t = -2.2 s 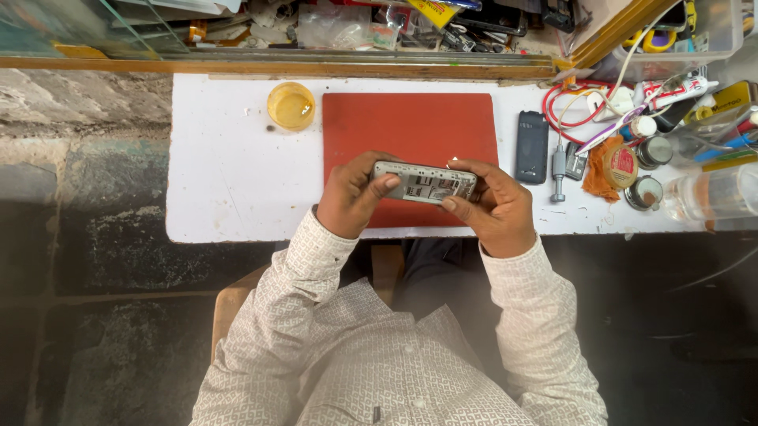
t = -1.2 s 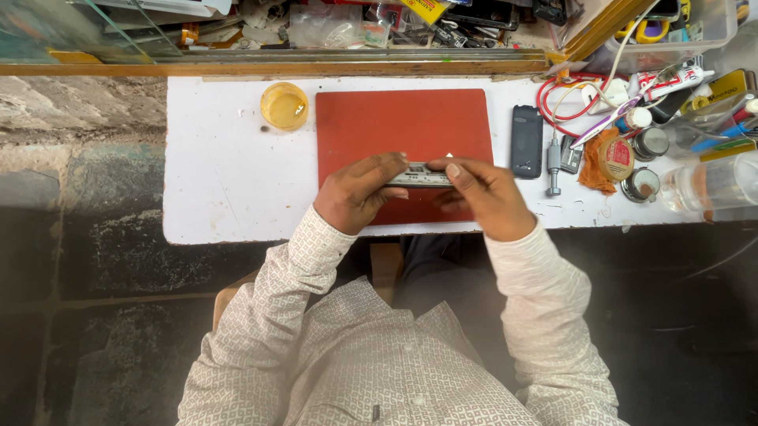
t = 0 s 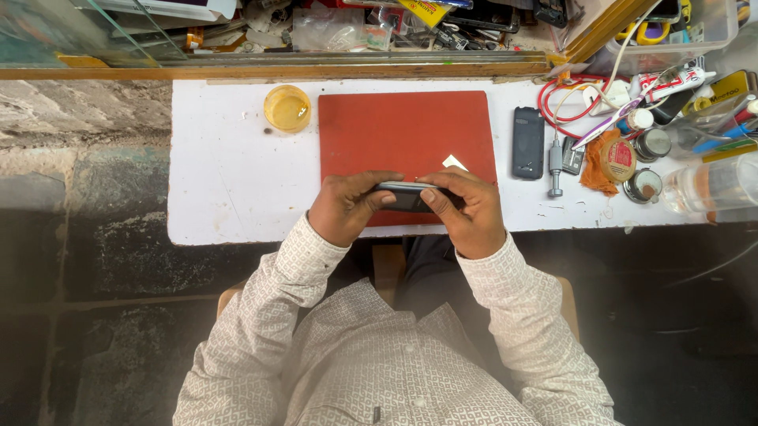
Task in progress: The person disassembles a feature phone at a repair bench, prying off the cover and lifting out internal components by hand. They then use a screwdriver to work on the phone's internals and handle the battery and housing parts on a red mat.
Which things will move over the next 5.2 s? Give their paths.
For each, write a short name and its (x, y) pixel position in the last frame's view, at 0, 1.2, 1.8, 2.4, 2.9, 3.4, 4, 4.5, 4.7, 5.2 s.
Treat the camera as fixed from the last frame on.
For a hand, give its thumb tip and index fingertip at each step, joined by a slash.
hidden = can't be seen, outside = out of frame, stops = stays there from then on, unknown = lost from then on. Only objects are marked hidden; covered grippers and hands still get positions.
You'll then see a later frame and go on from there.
grey feature phone body: (406, 194) (403, 188) (404, 184) (406, 186) (411, 185) (412, 174) (405, 183) (403, 183) (406, 187) (408, 191)
left hand: (391, 197)/(396, 177) (396, 198)/(399, 173) (385, 185)/(383, 171) (392, 190)/(390, 173) (391, 163)/(393, 158) (390, 141)/(391, 159) (399, 151)/(395, 166) (395, 154)/(398, 164) (391, 173)/(396, 165) (389, 184)/(381, 177)
right hand: (424, 193)/(421, 183) (416, 194)/(419, 177) (417, 196)/(417, 175) (430, 189)/(431, 176) (441, 192)/(443, 164) (449, 170)/(439, 155) (395, 194)/(401, 184) (404, 193)/(402, 187) (406, 203)/(402, 193) (408, 213)/(398, 196)

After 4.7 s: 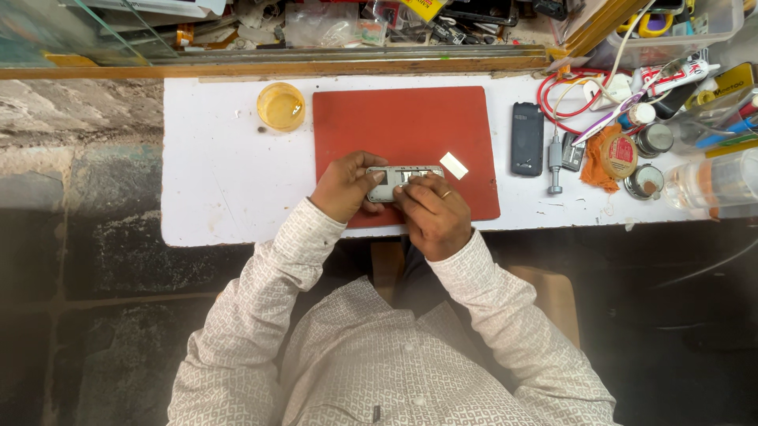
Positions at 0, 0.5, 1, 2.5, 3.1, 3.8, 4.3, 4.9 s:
grey feature phone body: (402, 182) (404, 186) (402, 186) (375, 181) (373, 180) (376, 179) (395, 178) (395, 178)
silver precision screwdriver: (555, 160) (555, 160) (555, 160) (565, 163) (567, 194) (559, 197) (489, 170) (467, 167)
left hand: (387, 168)/(391, 160) (384, 180)/(376, 173) (378, 213)/(379, 170) (354, 209)/(342, 167) (354, 213)/(342, 161) (355, 205)/(342, 159) (431, 149)/(421, 127) (408, 134)/(401, 130)
right hand: (402, 198)/(398, 188) (404, 209)/(393, 192) (425, 207)/(412, 194) (557, 179)/(573, 158) (562, 204)/(565, 185) (553, 206)/(558, 184) (487, 180)/(486, 156) (462, 173)/(461, 152)

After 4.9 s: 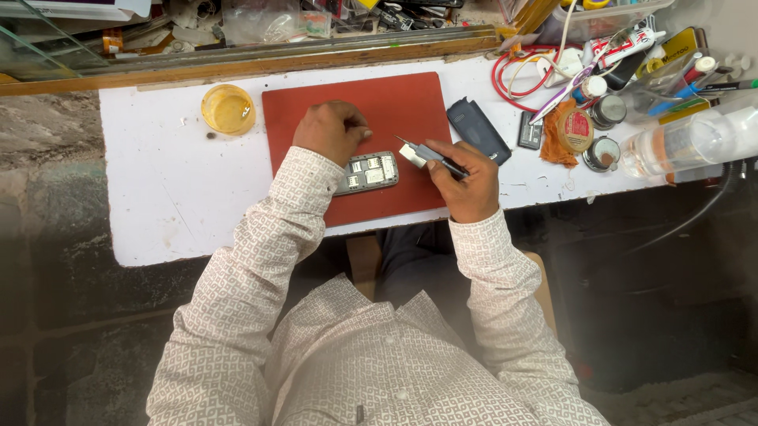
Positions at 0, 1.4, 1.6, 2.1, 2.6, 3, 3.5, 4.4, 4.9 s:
grey feature phone body: (360, 174) (399, 167) (424, 178) (423, 178) (405, 173) (360, 175) stops
silver precision screwdriver: (434, 157) (432, 161) (444, 156) (442, 157) (439, 164) (455, 161) (454, 174) (475, 181) (460, 185)
left hand: (374, 128)/(367, 125) (395, 188)/(377, 156) (425, 207)/(416, 181) (423, 204)/(416, 180) (402, 191)/(392, 173) (337, 189)/(317, 163) (345, 158)/(332, 139) (357, 136)/(349, 135) (361, 162)/(347, 153)
right hand: (431, 163)/(429, 142) (435, 176)/(429, 159) (446, 180)/(437, 156) (444, 182)/(436, 155) (439, 177)/(434, 159) (455, 174)/(453, 161) (458, 190)/(457, 173) (485, 192)/(483, 177) (464, 195)/(472, 176)

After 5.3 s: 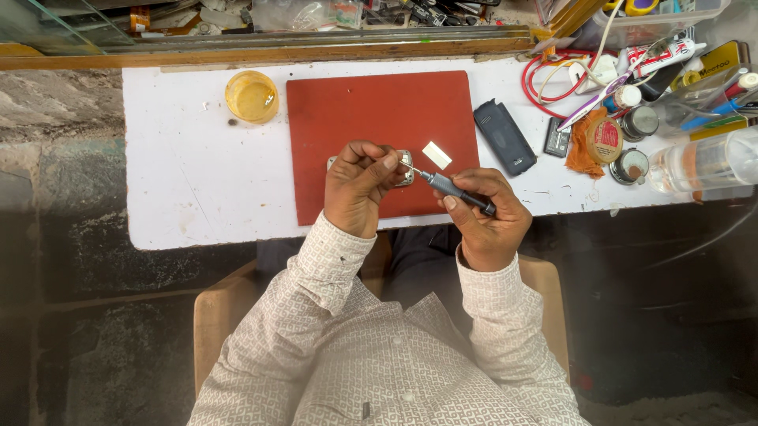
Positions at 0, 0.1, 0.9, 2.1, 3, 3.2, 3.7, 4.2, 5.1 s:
grey feature phone body: (400, 169) (400, 169) (400, 169) (381, 176) stops
silver precision screwdriver: (449, 188) (449, 188) (453, 191) (461, 191) (445, 180) (436, 178) stops
left hand: (389, 158)/(378, 155) (388, 159)/(377, 155) (396, 162)/(384, 158) (362, 204)/(350, 159) stops
right hand: (447, 195)/(457, 181) (447, 196)/(457, 181) (451, 199)/(460, 187) (460, 199)/(472, 172) (434, 190)/(448, 159) (428, 188)/(445, 162) (433, 194)/(450, 171) (433, 192)/(446, 170) (429, 191)/(440, 164)

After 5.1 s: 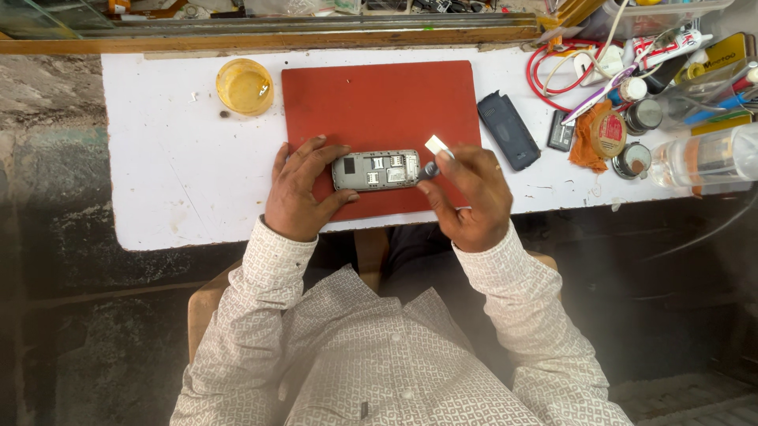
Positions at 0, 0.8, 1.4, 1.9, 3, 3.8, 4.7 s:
silver precision screwdriver: (430, 170) (427, 169) (431, 169) (430, 169) (447, 172) (453, 149) (429, 136)
right hand: (425, 184)/(437, 156) (424, 186)/(435, 155) (429, 178)/(438, 150) (430, 178)/(440, 150) (437, 184)/(471, 156) (443, 159)/(485, 135) (424, 150)/(444, 118)

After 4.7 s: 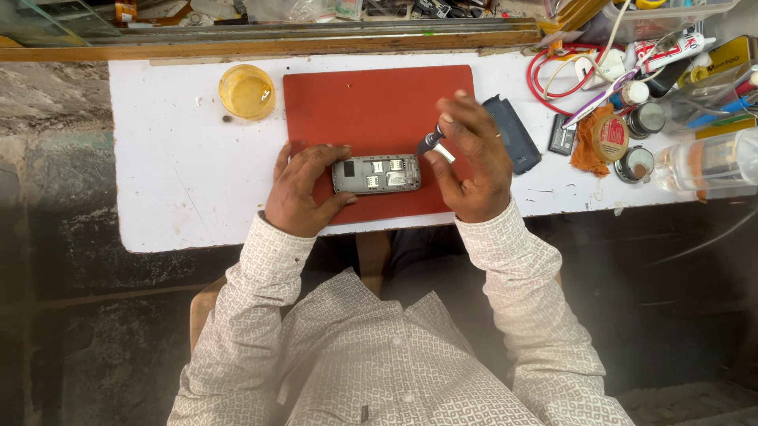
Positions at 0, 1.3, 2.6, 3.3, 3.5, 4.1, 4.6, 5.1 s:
silver precision screwdriver: (431, 140) (435, 137) (439, 138) (497, 158) (508, 171) (505, 175) stops
left hand: (355, 203)/(344, 152) (357, 201)/(345, 152) (354, 201)/(343, 149) (350, 82)/(337, 71) (360, 75)/(340, 73) (320, 77)/(310, 79) (365, 70)/(351, 76) (372, 173)/(371, 171)
right hand: (426, 154)/(446, 122) (421, 151)/(442, 116) (431, 149)/(457, 115) (482, 168)/(546, 142) (498, 179)/(559, 156) (493, 183)/(553, 159) (495, 185)/(556, 160) (497, 185)/(561, 158)

